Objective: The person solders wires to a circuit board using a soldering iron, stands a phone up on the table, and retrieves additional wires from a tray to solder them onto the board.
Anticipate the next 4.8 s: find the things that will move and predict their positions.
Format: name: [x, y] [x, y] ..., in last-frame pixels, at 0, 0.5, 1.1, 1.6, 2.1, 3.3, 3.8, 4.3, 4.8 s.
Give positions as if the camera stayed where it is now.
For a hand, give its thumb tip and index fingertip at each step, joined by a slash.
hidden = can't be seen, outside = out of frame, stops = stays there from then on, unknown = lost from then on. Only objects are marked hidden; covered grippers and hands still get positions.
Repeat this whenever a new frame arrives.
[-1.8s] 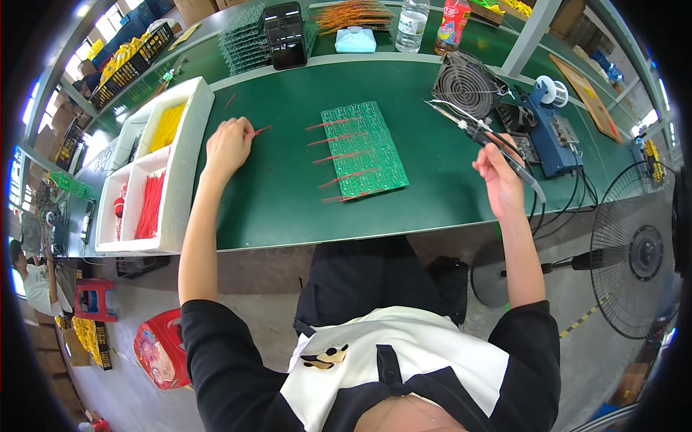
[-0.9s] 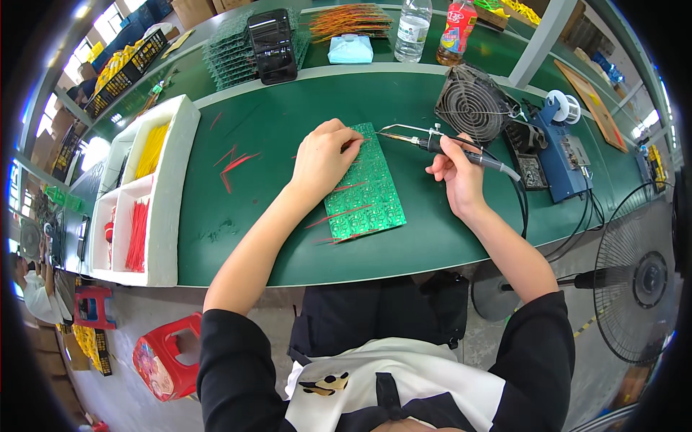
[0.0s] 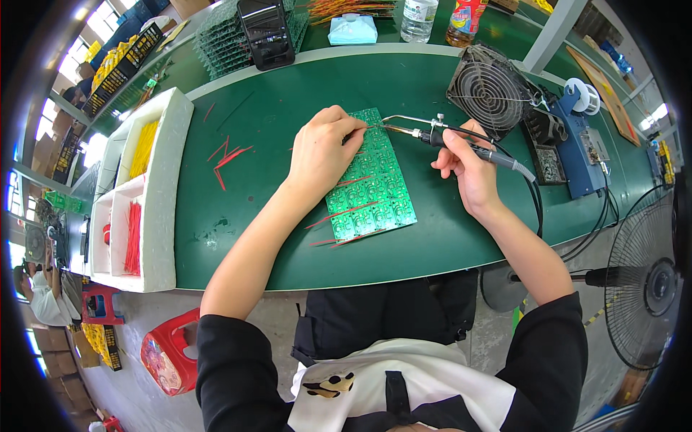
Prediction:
soldering iron with solder feed tube: [442, 139] [441, 140] [450, 137] [465, 136] [458, 139] [466, 144] [463, 152] [463, 151] [461, 158]
short red wire: hidden hidden hidden hidden [227, 145] [339, 129] [356, 139] [377, 142] [375, 148]
left hand: [359, 133]/[360, 129] [358, 132]/[359, 126] [360, 133]/[361, 128] [233, 145]/[233, 135] [222, 150]/[218, 151] [339, 134]/[339, 122] [355, 141]/[357, 137] [370, 147]/[369, 143] [366, 150]/[369, 145]
right hand: [449, 132]/[454, 142] [447, 134]/[452, 144] [461, 128]/[460, 139] [477, 128]/[478, 142] [466, 134]/[470, 145] [471, 139]/[476, 153] [473, 146]/[473, 155] [473, 146]/[475, 153] [473, 149]/[476, 162]

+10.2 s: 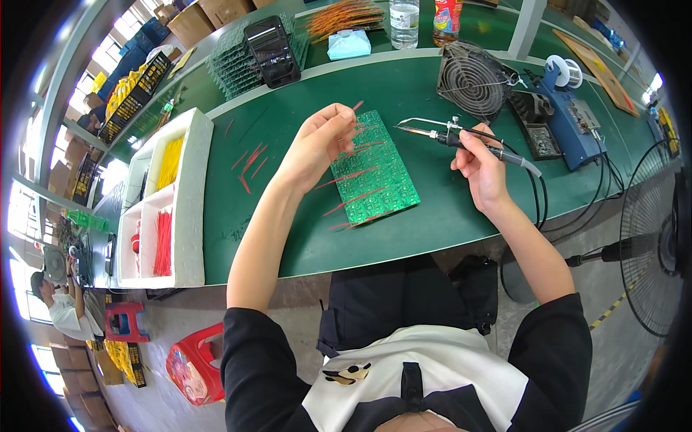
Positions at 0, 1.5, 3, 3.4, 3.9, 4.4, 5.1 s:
soldering iron with solder feed tube: [455, 140] [465, 165] hidden [454, 173] [469, 169] [483, 165] [491, 171]
short red wire: [356, 108] [384, 158] [388, 161] [388, 161] [388, 161] [388, 162] [377, 153]
left hand: [349, 113]/[350, 123] [377, 163]/[378, 161] [378, 169]/[376, 168] [378, 169]/[377, 169] [380, 168]/[377, 168] [378, 168]/[377, 167] [352, 152]/[369, 131]
right hand: [465, 133]/[468, 141] [477, 158]/[477, 168] unknown

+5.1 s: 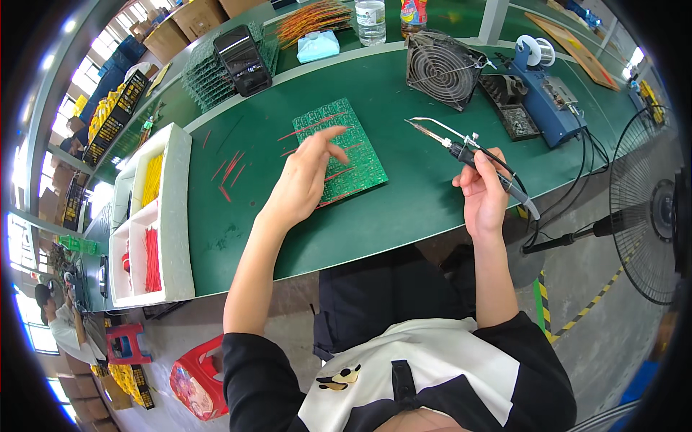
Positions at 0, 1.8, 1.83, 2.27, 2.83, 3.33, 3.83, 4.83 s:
soldering iron with solder feed tube: [467, 156] [453, 160] [453, 161] [453, 160] [453, 160] [454, 162] [454, 160] [428, 189]
short red wire: hidden [342, 174] [342, 173] [348, 169] [357, 161] [349, 162] [349, 169] [362, 169]
left hand: [325, 151]/[340, 128] [333, 179]/[331, 176] [332, 180]/[330, 176] [344, 168]/[348, 165] [345, 167]/[335, 168] [331, 165]/[333, 167] [336, 172]/[341, 167] [348, 180]/[353, 170]
right hand: [480, 153]/[478, 161] [465, 158]/[468, 165] [465, 158]/[468, 165] [466, 157]/[467, 163] [466, 157]/[467, 165] [465, 160]/[467, 167] [466, 158]/[468, 165] [436, 191]/[445, 193]

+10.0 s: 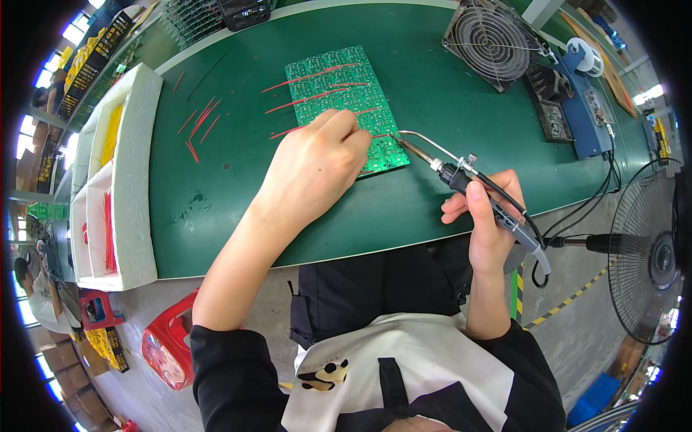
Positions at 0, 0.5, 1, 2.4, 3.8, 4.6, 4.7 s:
soldering iron with solder feed tube: [460, 180] [460, 182] [461, 180] [495, 136] [463, 174] stops
short red wire: [377, 136] [378, 137] [379, 137] [360, 110] stops
left hand: [356, 148]/[360, 142] [355, 149]/[359, 142] [356, 149]/[359, 142] [211, 108]/[208, 105] [368, 140]/[370, 134] stops
right hand: [473, 185]/[477, 187] [472, 185]/[477, 189] [477, 179]/[480, 188] [503, 142]/[499, 141] [472, 182]/[475, 183] unknown

